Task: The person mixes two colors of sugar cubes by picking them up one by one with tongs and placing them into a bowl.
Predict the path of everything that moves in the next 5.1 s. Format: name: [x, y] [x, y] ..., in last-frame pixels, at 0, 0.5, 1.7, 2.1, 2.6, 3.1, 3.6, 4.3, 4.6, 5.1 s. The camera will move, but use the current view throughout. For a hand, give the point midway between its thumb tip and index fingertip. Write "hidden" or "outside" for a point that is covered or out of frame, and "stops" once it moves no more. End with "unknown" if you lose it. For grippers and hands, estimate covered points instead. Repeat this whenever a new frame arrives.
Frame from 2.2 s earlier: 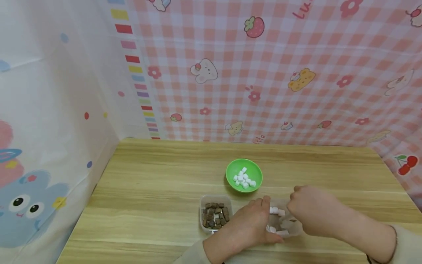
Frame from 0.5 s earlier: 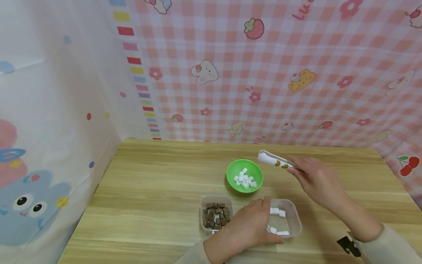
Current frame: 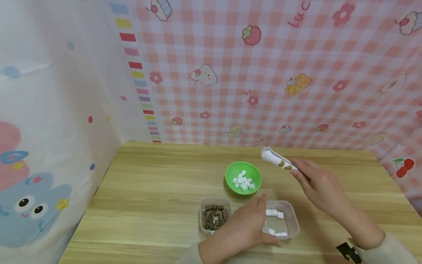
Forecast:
white paw-shaped tongs: [281, 161] [273, 166] [239, 194] [231, 204] [223, 214] [219, 218] [224, 209] [249, 177] [256, 171] [255, 172]
brown sugar cube: hidden hidden hidden hidden hidden hidden [210, 214] [231, 176] [238, 168] [237, 188]
left hand: [268, 214] [243, 204] [210, 210] stops
right hand: [286, 163] [277, 167] [241, 191] [236, 201] [233, 210] [228, 213] [230, 205] [255, 178] [261, 172] [259, 173]

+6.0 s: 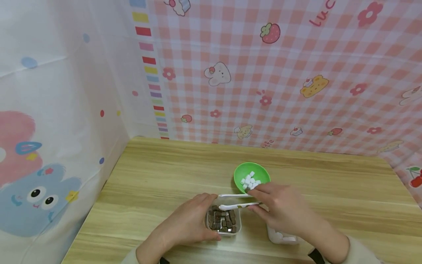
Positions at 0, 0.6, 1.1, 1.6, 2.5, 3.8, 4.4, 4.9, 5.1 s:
white paw-shaped tongs: [239, 201] [229, 207] [228, 207] [251, 183] [265, 178] [225, 217] [223, 218] [233, 205] [241, 199]
brown sugar cube: hidden hidden [219, 207] [232, 182] hidden [253, 179] stops
brown sugar cube: hidden hidden hidden hidden hidden hidden hidden [219, 208] [223, 198]
right hand: [244, 197] [239, 205] [239, 202] [257, 184] [269, 179] [235, 214] [232, 214] [243, 205] [245, 197]

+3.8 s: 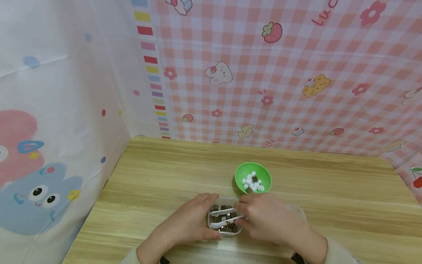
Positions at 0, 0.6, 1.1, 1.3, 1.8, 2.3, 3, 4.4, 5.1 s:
white paw-shaped tongs: [226, 217] [224, 218] [234, 205] [242, 199] [259, 178] [273, 171] [251, 193] [232, 220] [231, 222]
brown sugar cube: hidden hidden [220, 207] [224, 198] [240, 174] stops
right hand: [236, 214] [233, 214] [244, 205] [247, 196] [266, 180] [277, 174] [255, 191] [244, 214] [245, 214]

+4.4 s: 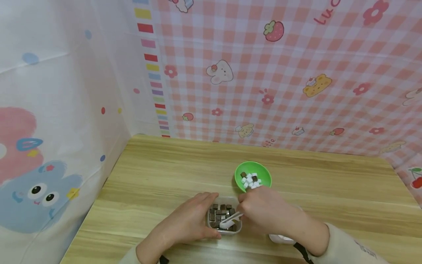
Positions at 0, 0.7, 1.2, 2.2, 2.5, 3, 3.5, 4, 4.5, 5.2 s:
white paw-shaped tongs: [231, 219] [230, 221] [228, 221] [230, 213] [228, 210] [226, 210] [225, 207] [232, 204] [233, 202] [226, 206]
right hand: [244, 213] [244, 214] [244, 214] [244, 204] [244, 203] [240, 202] [237, 200] [242, 202] [243, 201] [238, 202]

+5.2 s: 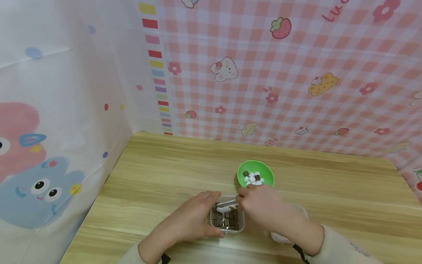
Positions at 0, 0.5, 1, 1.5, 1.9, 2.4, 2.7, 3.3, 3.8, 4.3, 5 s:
white paw-shaped tongs: [228, 205] [248, 187] [268, 172] [252, 191] [241, 199] [232, 207] [230, 211] [232, 206] [251, 181] [271, 172] [255, 185]
brown sugar cube: hidden [230, 188] [244, 181] stops
brown sugar cube: hidden hidden hidden hidden hidden hidden hidden [223, 208] [234, 180] [244, 177] [244, 177]
right hand: [241, 201] [256, 187] [273, 175] [257, 189] [249, 197] [247, 204] [245, 202] [244, 202] [256, 181] [274, 174] [260, 184]

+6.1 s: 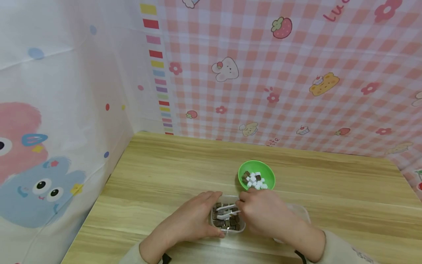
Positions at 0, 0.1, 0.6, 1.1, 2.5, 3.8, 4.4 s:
white paw-shaped tongs: [228, 211] [228, 211] [229, 210] [228, 211] [275, 169] [236, 209] [232, 220]
brown sugar cube: hidden hidden hidden [220, 213] [254, 172] stops
right hand: [240, 207] [239, 207] [244, 204] [244, 206] [279, 171] [245, 204] [246, 213]

